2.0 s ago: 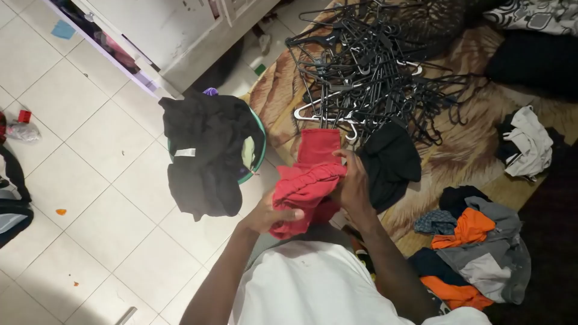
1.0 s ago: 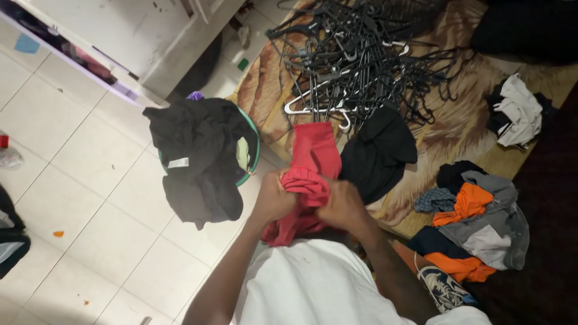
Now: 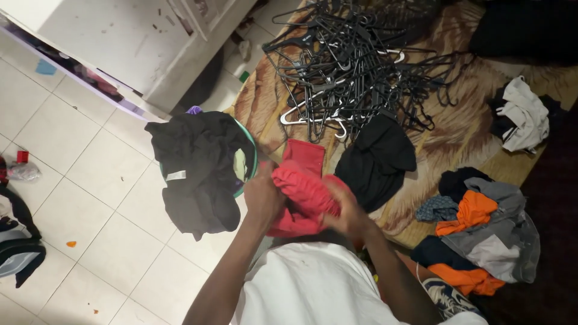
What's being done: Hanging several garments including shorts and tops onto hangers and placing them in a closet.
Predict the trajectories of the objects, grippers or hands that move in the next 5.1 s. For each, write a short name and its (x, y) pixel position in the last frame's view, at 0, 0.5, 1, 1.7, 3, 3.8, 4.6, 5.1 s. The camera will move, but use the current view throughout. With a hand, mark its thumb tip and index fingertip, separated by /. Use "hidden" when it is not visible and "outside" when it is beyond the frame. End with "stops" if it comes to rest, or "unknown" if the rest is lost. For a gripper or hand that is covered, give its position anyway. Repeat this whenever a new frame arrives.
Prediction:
red sweatpants: (303, 191) (308, 187) (307, 188) (306, 185) (302, 183) (307, 212) (326, 185) (316, 179)
left hand: (289, 186)/(275, 169) (304, 209)/(294, 186) (296, 196)/(295, 178) (292, 177)/(284, 161) (292, 170)/(281, 154) (312, 183)/(307, 175) (312, 198)/(302, 175) (272, 201)/(269, 194)
right hand: (319, 213)/(314, 181) (315, 179)/(324, 169) (309, 187)/(323, 170) (306, 192)/(321, 170) (313, 198)/(309, 186) (329, 230)/(310, 187) (351, 202)/(326, 165) (352, 187)/(327, 164)

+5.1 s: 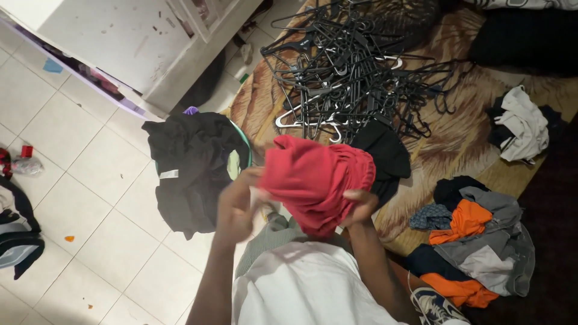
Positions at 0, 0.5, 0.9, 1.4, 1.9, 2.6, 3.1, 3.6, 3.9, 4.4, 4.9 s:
red sweatpants: (316, 183) (232, 168) (271, 178) (279, 179) (288, 170) (301, 181) (299, 178) (284, 182) (308, 166) (270, 164) (317, 178)
left hand: (271, 203)/(268, 196) (95, 194)/(75, 165) (237, 195)/(194, 154) (283, 181)/(282, 169) (240, 180)/(223, 151) (299, 194)/(284, 166) (280, 173)/(260, 154) (304, 205)/(310, 186) (277, 195)/(275, 189) (296, 193)/(289, 183) (276, 189)/(275, 184)
right hand: (352, 193)/(328, 168) (364, 168)/(369, 180) (315, 197)/(328, 190) (299, 190)/(304, 153) (335, 166)/(323, 148) (320, 170)/(319, 152) (320, 172)/(311, 166) (298, 185)/(290, 178) (337, 153)/(344, 144) (312, 188)/(301, 179) (361, 154)/(352, 152)

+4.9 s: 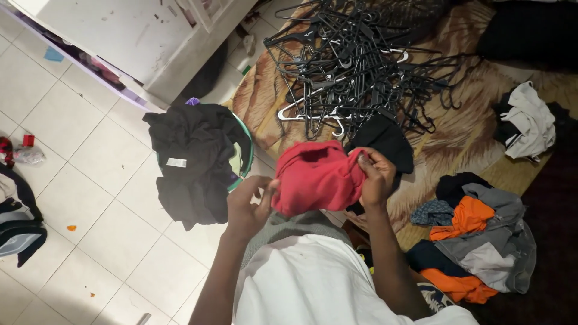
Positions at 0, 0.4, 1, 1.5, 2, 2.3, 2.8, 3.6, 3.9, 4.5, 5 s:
red sweatpants: (318, 178) (310, 166) (317, 184) (281, 173) (266, 194) (282, 196) (296, 169) (279, 156) (280, 163) (278, 175) (279, 181)
left hand: (277, 188)/(276, 183) (301, 182)/(295, 184) (283, 180)/(278, 189) (268, 177)/(270, 190) (235, 161)/(233, 173) (261, 191)/(268, 187) (302, 194)/(306, 188) (276, 179)/(282, 166) (291, 185)/(282, 171) (283, 186)/(288, 181) (273, 191)/(278, 180)
right hand: (362, 155)/(354, 153) (341, 173)/(338, 167) (355, 169)/(349, 165) (322, 186)/(332, 170) (288, 178)/(289, 179) (288, 171)/(283, 178) (282, 188)/(281, 191) (321, 165)/(298, 169) (313, 159)/(301, 159) (291, 183)/(288, 193) (307, 168)/(298, 171)

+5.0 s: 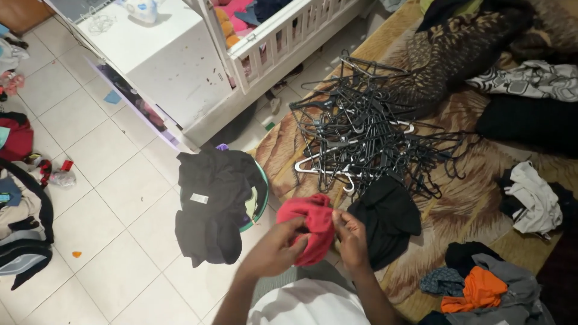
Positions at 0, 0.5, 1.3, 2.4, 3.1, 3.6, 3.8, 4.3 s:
red sweatpants: (309, 226) (238, 250) (322, 219) (306, 230) (322, 199) (311, 243) (311, 256) (317, 214)
left hand: (305, 235)/(309, 225) (246, 288)/(252, 250) (311, 254)/(318, 221) (292, 241)/(291, 229) (241, 185)/(244, 158) (246, 271)/(259, 269) (236, 303)/(261, 278) (321, 239)/(320, 219)
right hand: (335, 216)/(325, 218) (305, 237)/(303, 220) (350, 199)/(339, 192) (328, 222)/(331, 206) (410, 216)/(403, 203) (377, 294)/(362, 275) outside/(348, 289) (337, 246)/(336, 229)

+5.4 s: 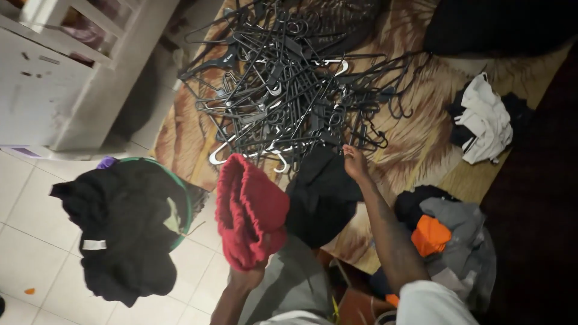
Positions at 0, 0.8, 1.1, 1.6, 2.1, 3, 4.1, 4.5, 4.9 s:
red sweatpants: (250, 212) (231, 221) (185, 263) outside (192, 301) (193, 286) (303, 178) outside outside
black garment: (322, 194) (328, 184) (334, 222) (279, 300) outside outside outside outside outside
black plastic hanger: hidden (352, 141) (387, 176) (274, 266) outside outside outside outside outside
left hand: (268, 242)/(265, 239) (250, 253)/(249, 240) (211, 285)/(202, 274) outside/(211, 319) (236, 315)/(244, 289) outside outside outside outside
right hand: (344, 150)/(344, 145) (360, 157)/(355, 157) (401, 199)/(385, 197) (290, 280)/(292, 288) outside (238, 277)/(223, 274) (359, 173)/(350, 160) (336, 192)/(331, 181) outside

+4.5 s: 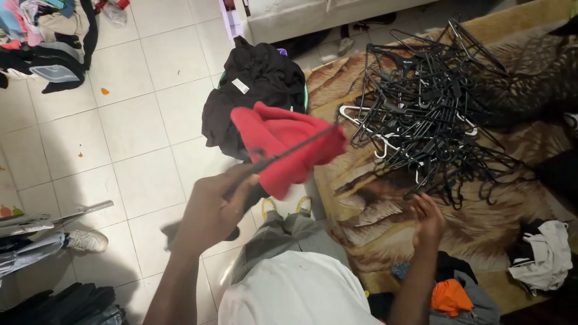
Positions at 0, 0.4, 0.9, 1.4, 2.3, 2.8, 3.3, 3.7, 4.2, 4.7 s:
red sweatpants: (287, 146) (255, 160) (221, 215) (187, 215) (34, 283) outside outside outside outside outside
black garment: (237, 212) (162, 196) (88, 279) (100, 277) outside outside outside outside outside outside
black plastic hanger: (257, 168) (197, 197) (173, 225) (143, 241) outside outside outside outside outside outside
left hand: (247, 174)/(250, 163) (220, 204)/(212, 180) (189, 220)/(165, 234) (133, 251)/(90, 279) (35, 268)/(6, 278) outside outside outside outside outside
right hand: (428, 204)/(427, 195) (294, 167)/(299, 132) (245, 206)/(237, 197) (185, 219)/(177, 227) (36, 268)/(9, 285) outside outside outside outside (6, 218)/(9, 215)

